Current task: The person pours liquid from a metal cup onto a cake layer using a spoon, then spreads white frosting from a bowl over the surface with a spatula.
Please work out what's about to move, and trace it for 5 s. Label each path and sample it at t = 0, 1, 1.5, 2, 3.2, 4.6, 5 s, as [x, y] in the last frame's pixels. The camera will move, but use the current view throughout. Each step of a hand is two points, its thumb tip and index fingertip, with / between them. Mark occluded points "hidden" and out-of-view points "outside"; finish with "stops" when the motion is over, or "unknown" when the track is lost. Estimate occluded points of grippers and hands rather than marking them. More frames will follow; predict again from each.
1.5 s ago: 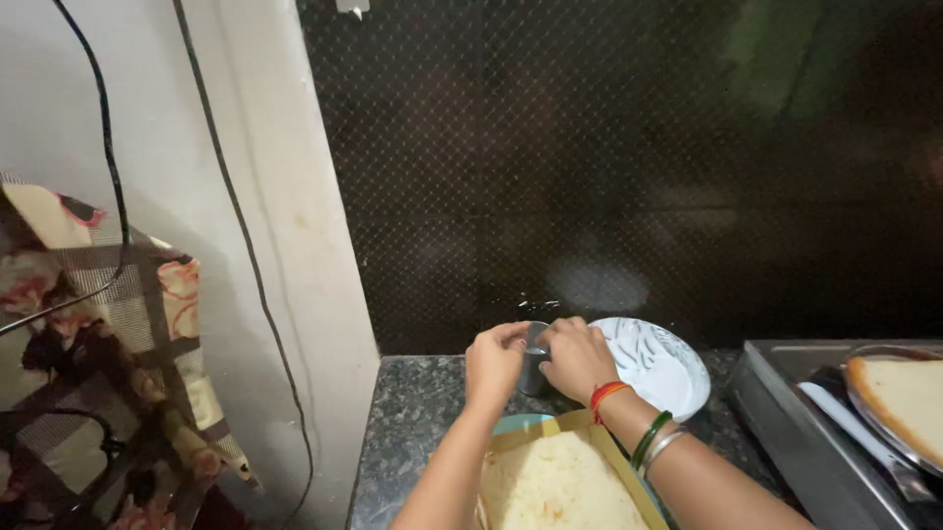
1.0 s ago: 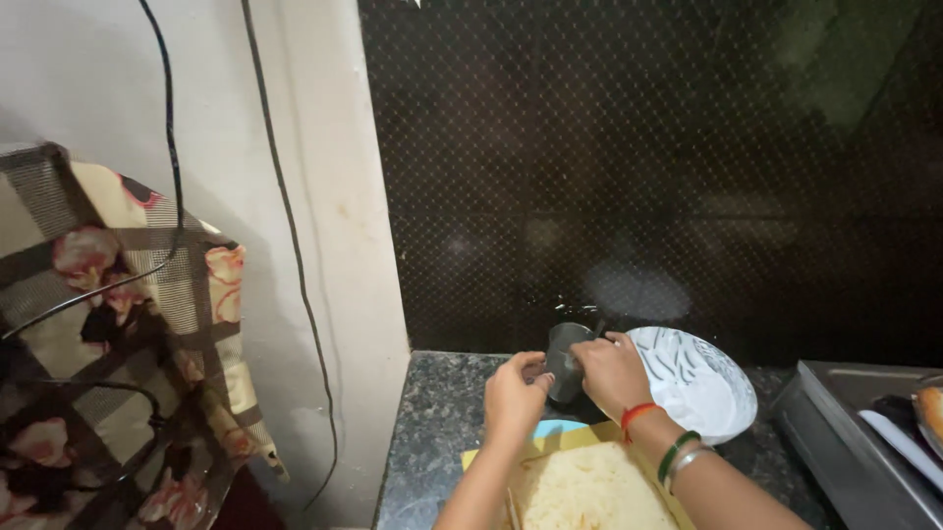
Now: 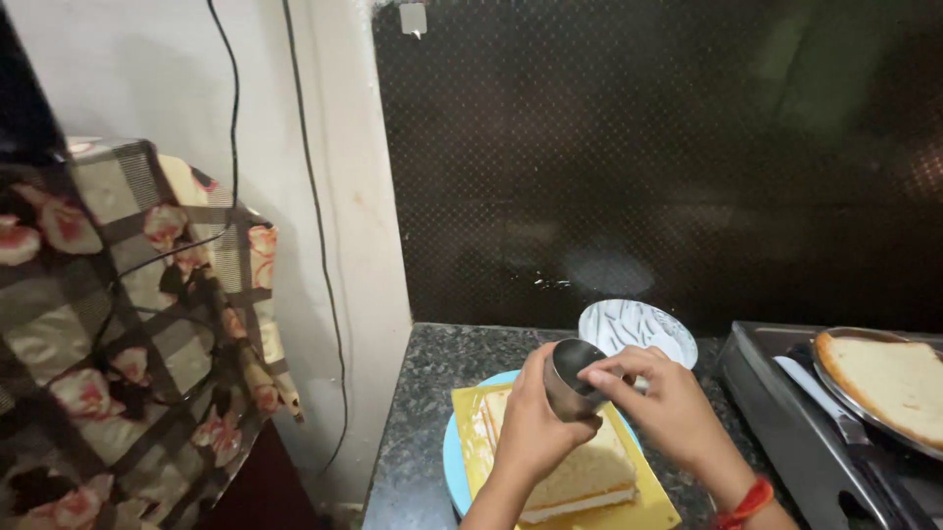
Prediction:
steel cup: [575, 378] [541, 376] [501, 389] [495, 390] [448, 384] [465, 385] [464, 387]
metal spoon: [597, 381] [580, 380] [541, 392] [565, 373] [559, 381] [488, 377] [525, 364]
left hand: [596, 422]/[566, 348] [551, 424]/[525, 344] [502, 429]/[489, 351] [505, 430]/[483, 360] [474, 413]/[446, 369] [481, 420]/[455, 361] [481, 422]/[454, 362]
right hand: [598, 379]/[588, 377] [598, 368]/[588, 369] [563, 372]/[557, 376] [624, 346]/[606, 356] [597, 358]/[589, 367] [499, 361]/[498, 365] [570, 338]/[556, 350]

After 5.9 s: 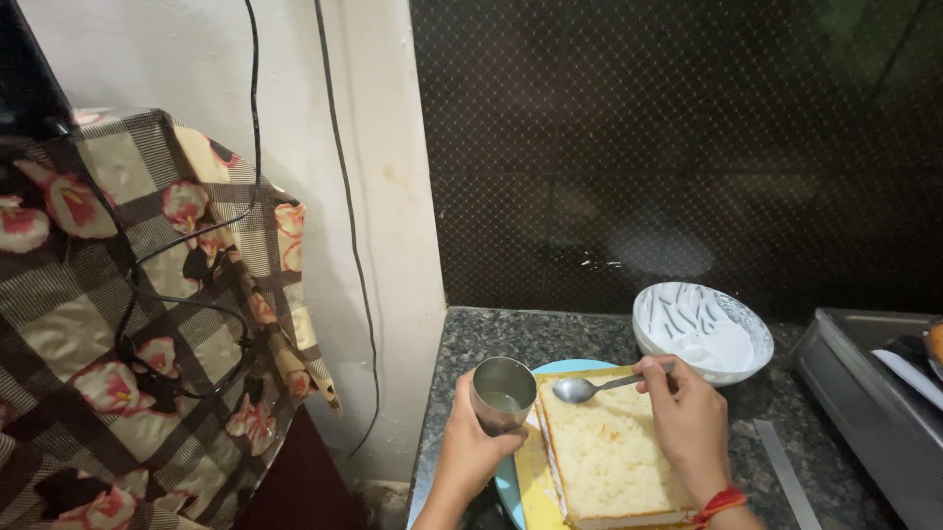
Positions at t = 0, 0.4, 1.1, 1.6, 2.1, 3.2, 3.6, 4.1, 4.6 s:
metal spoon: [610, 384] [608, 380] [602, 374] [547, 389] [594, 370] [632, 376] [571, 366] [571, 378] [552, 384]
right hand: [647, 360]/[642, 369] [643, 359]/[638, 364] [615, 369]/[619, 365] [557, 373]/[556, 376] [646, 342]/[630, 351] [654, 369]/[655, 367] [616, 350]/[606, 350] [616, 345]/[600, 357] [558, 367]/[557, 375]

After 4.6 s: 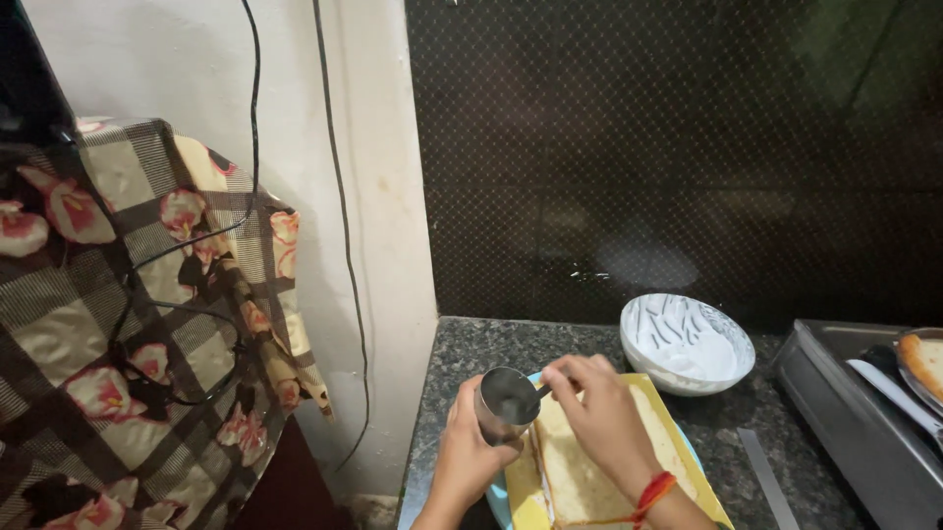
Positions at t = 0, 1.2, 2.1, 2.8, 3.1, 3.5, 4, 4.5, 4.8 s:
metal spoon: [544, 390] [628, 389] [542, 392] [636, 393] [661, 400] [655, 392] [647, 377] [566, 385] [548, 397]
right hand: [549, 374]/[548, 382] [665, 372]/[660, 376] [550, 371]/[549, 378] [685, 369]/[672, 376] [704, 384]/[694, 391] [695, 376]/[688, 379] [674, 368]/[671, 370] [600, 368]/[595, 368] [576, 371]/[566, 381]

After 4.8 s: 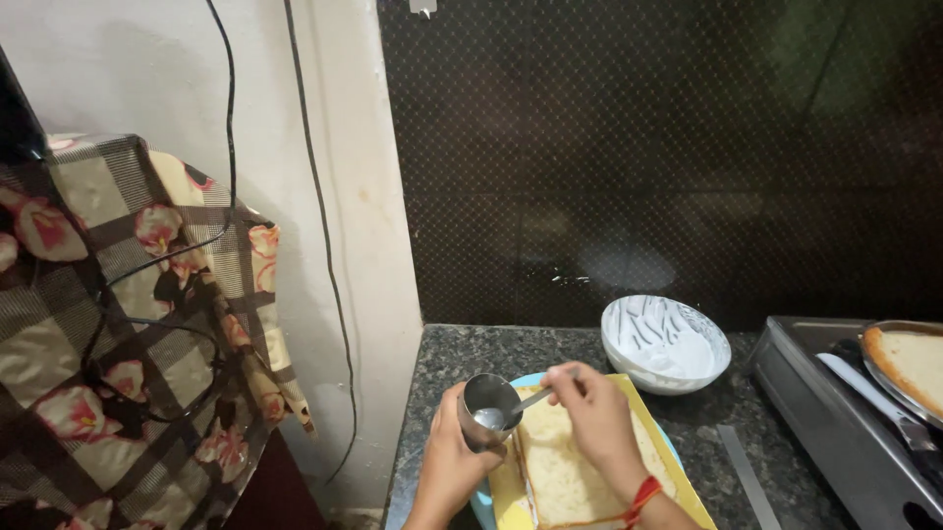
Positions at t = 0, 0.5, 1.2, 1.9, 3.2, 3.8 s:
metal spoon: [528, 400] [631, 374] [645, 381] [611, 361] [665, 402] [651, 386]
right hand: [554, 374]/[546, 385] [670, 355]/[662, 363] [681, 366]/[673, 368] [660, 353]/[648, 353] [708, 383]/[699, 391] [688, 373]/[681, 378]

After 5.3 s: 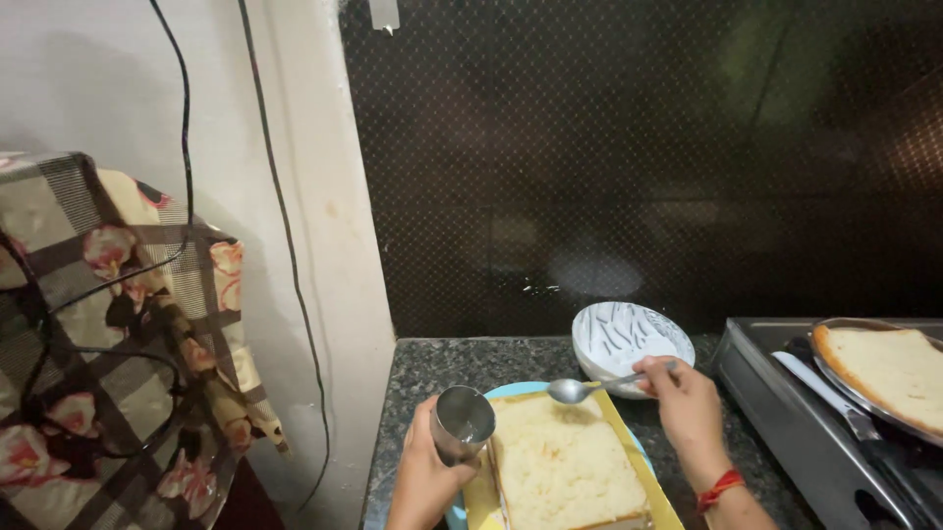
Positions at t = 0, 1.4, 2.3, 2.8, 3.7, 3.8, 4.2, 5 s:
metal spoon: [610, 383] [624, 386] [531, 385] [513, 402] [647, 390] [653, 391] [655, 405] [619, 378]
right hand: [650, 363]/[639, 368] [661, 370]/[655, 374] [569, 368]/[557, 368] [550, 370]/[538, 382] [684, 371]/[673, 377] [689, 372]/[678, 379] [690, 374]/[680, 386] [653, 360]/[646, 365]

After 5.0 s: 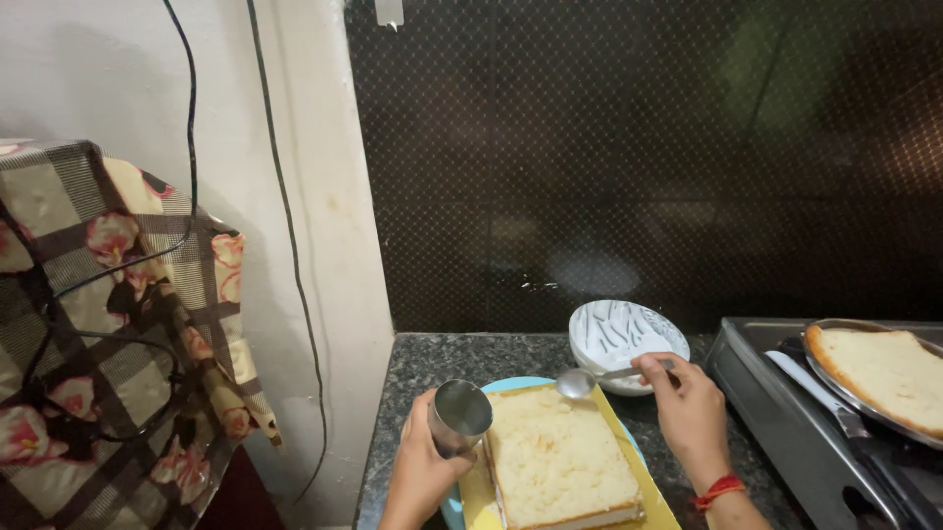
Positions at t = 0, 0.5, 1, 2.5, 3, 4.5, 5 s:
metal spoon: [613, 374] [498, 396] [552, 385] [559, 366] [506, 401] [634, 380] [496, 392]
right hand: [647, 357]/[640, 362] [503, 382]/[503, 385] [594, 360]/[580, 370] [604, 359]/[593, 353] [536, 370]/[526, 383] [671, 365]/[662, 370] [512, 375]/[509, 375]

